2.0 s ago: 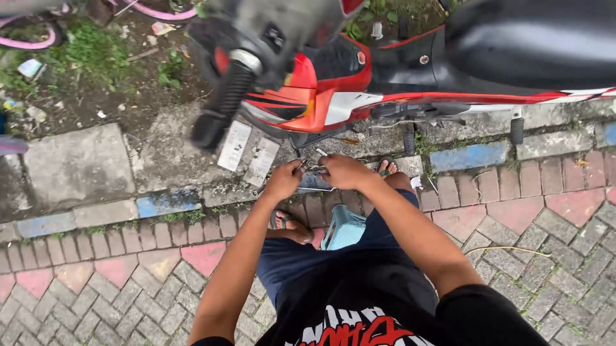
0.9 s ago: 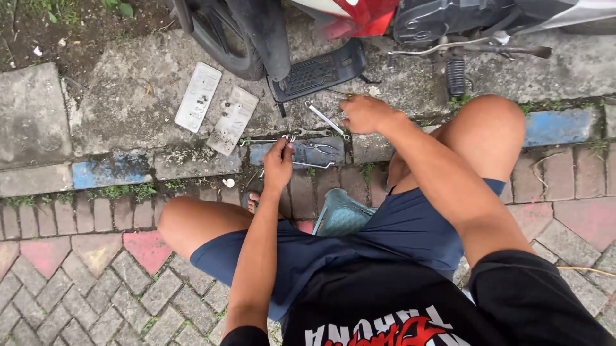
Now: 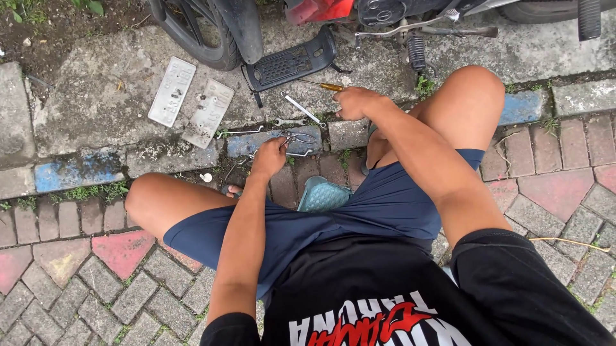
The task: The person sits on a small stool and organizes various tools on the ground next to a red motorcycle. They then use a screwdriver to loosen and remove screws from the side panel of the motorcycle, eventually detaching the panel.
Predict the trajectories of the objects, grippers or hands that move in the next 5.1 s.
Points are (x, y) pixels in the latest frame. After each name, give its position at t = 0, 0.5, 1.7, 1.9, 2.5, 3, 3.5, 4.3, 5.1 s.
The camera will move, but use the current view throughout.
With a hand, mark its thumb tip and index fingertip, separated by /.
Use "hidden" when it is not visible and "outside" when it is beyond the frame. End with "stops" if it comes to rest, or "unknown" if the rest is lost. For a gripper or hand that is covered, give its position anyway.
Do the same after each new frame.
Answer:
bunch of steel wrenches: (288, 140) (285, 140) (290, 140) (289, 141) (289, 142) (286, 137) (289, 136) (290, 136) (264, 128)
left hand: (286, 147)/(286, 148) (287, 146)/(288, 147) (289, 148)/(289, 150) (289, 148)/(289, 149) (290, 148)/(290, 149) (288, 142)/(289, 142) (291, 142)/(291, 142) (294, 143)/(293, 145) (266, 131)/(269, 134)
right hand: (338, 116)/(339, 103) (339, 122)/(341, 109) (325, 119)/(325, 110) (325, 119)/(325, 110) (324, 119)/(324, 110) (322, 116)/(322, 107) stops

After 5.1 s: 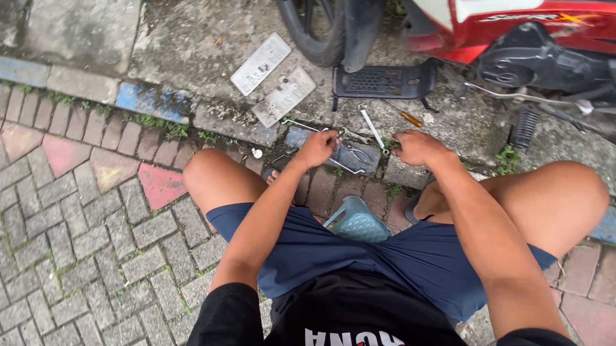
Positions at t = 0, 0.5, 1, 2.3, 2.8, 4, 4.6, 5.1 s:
bunch of steel wrenches: (335, 138) (265, 102) (268, 110) (274, 110) (273, 109) (255, 119) (244, 132) (258, 151)
left hand: (336, 142)/(337, 146) (268, 103)/(275, 107) (255, 94)/(260, 92) (262, 96)/(265, 95) (264, 101)/(267, 95) (238, 108)/(242, 107) (228, 125)/(235, 120) (243, 143)/(250, 138)
right hand: (394, 152)/(396, 139) (383, 150)/(384, 137) (383, 152)/(386, 141) (448, 163)/(448, 165) (456, 157)/(449, 160) (451, 158)/(447, 154) (435, 163)/(433, 153) (420, 143)/(418, 138)

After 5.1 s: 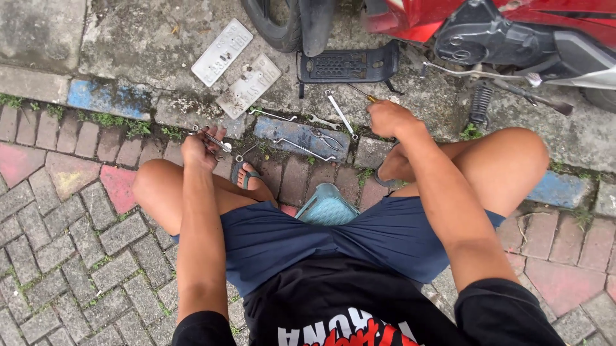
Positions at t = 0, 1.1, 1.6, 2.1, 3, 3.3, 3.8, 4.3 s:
bunch of steel wrenches: (217, 142) (233, 88) (241, 44) (221, 36) (211, 42) (210, 62) (185, 91) (180, 99)
black perforated plastic rack: (346, 65) (346, 65) (346, 65) (348, 73) (325, 99) (318, 123) (324, 133) (359, 97)
left hand: (199, 135)/(206, 130) (225, 64)/(233, 63) (236, 20)/(245, 22) (214, 16)/(224, 15) (202, 25)/(211, 24) (199, 43)/(208, 41) (168, 77)/(173, 69) (163, 93)/(164, 79)
right hand: (374, 123)/(374, 118) (369, 124)/(373, 120) (376, 95)/(391, 88) (387, 77)/(397, 77) (369, 100)/(373, 101) (364, 119)/(369, 120) (366, 127)/(374, 126) (408, 103)/(415, 105)

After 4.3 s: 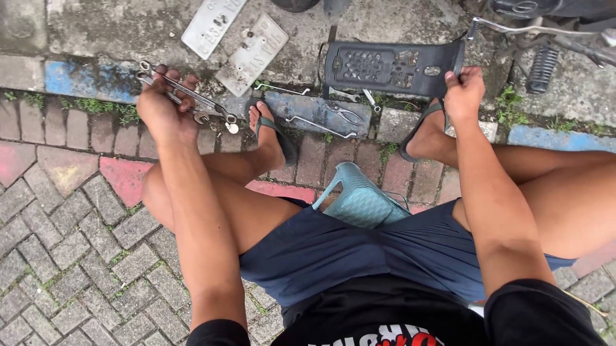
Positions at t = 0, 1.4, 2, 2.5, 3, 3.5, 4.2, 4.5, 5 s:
bunch of steel wrenches: (188, 94) (197, 88) (195, 88) (205, 88) (223, 102) (232, 94) (243, 97) (252, 106) (281, 95)
black perforated plastic rack: (392, 67) (376, 68) (375, 69) (338, 84) (297, 94) (318, 82) (344, 42) stops
left hand: (165, 89)/(165, 71) (177, 79)/(175, 62) (170, 76)/(173, 65) (182, 70)/(188, 62) (212, 74)/(220, 71) (220, 66)/(231, 65) (234, 73)/(241, 72) (245, 78)/(253, 78) (275, 66)/(282, 67)
right hand: (451, 72)/(460, 74) (436, 76)/(445, 76) (435, 77)/(441, 75) (390, 91)/(395, 90) (356, 104)/(361, 103) (375, 91)/(379, 90) (395, 31)/(399, 32) (394, 34)/(398, 33) (430, 87)/(428, 88)

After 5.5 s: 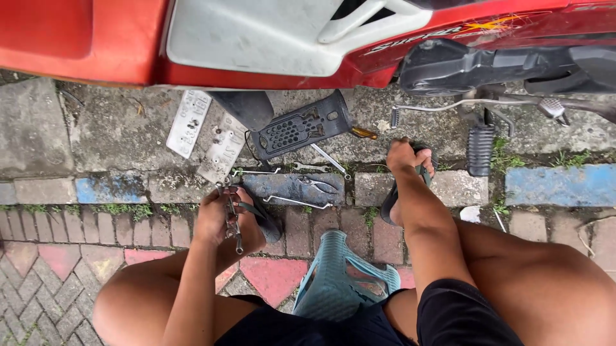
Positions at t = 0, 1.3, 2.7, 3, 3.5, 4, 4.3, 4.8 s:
bunch of steel wrenches: (232, 217) (298, 209) (280, 188) stops
amber-handled screwdriver: (357, 131) (357, 131) (357, 131) (357, 131) (357, 138) (350, 172) (344, 176) (337, 245)
left hand: (226, 192)/(235, 191) (289, 202)/(295, 202) (319, 185)/(320, 184) (304, 193)/(304, 192) (285, 190)/(285, 191) (303, 195)/(303, 196) (294, 194)/(300, 195) (265, 199)/(271, 194)
right hand: (388, 152)/(396, 145) (349, 186)/(347, 183) (318, 187)/(317, 185) (352, 155)/(360, 151) (363, 144)/(374, 141) (348, 182)/(359, 187) (345, 180)/(357, 198) (330, 230)/(348, 219)

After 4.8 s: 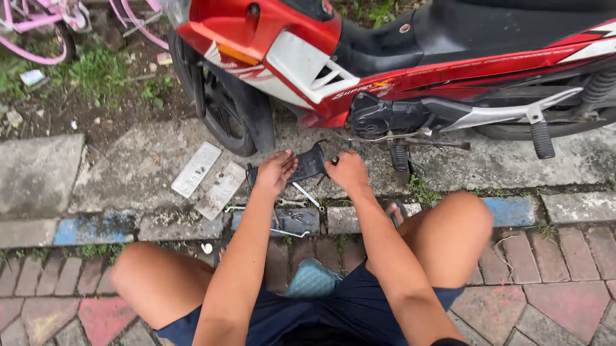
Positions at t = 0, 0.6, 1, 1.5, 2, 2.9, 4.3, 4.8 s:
amber-handled screwdriver: (334, 161) (378, 84) outside hidden hidden hidden outside outside
left hand: (289, 151)/(291, 154) (392, 4)/(388, 9) outside outside outside outside outside outside
right hand: (328, 162)/(338, 163) (386, 99)/(378, 97) outside unknown

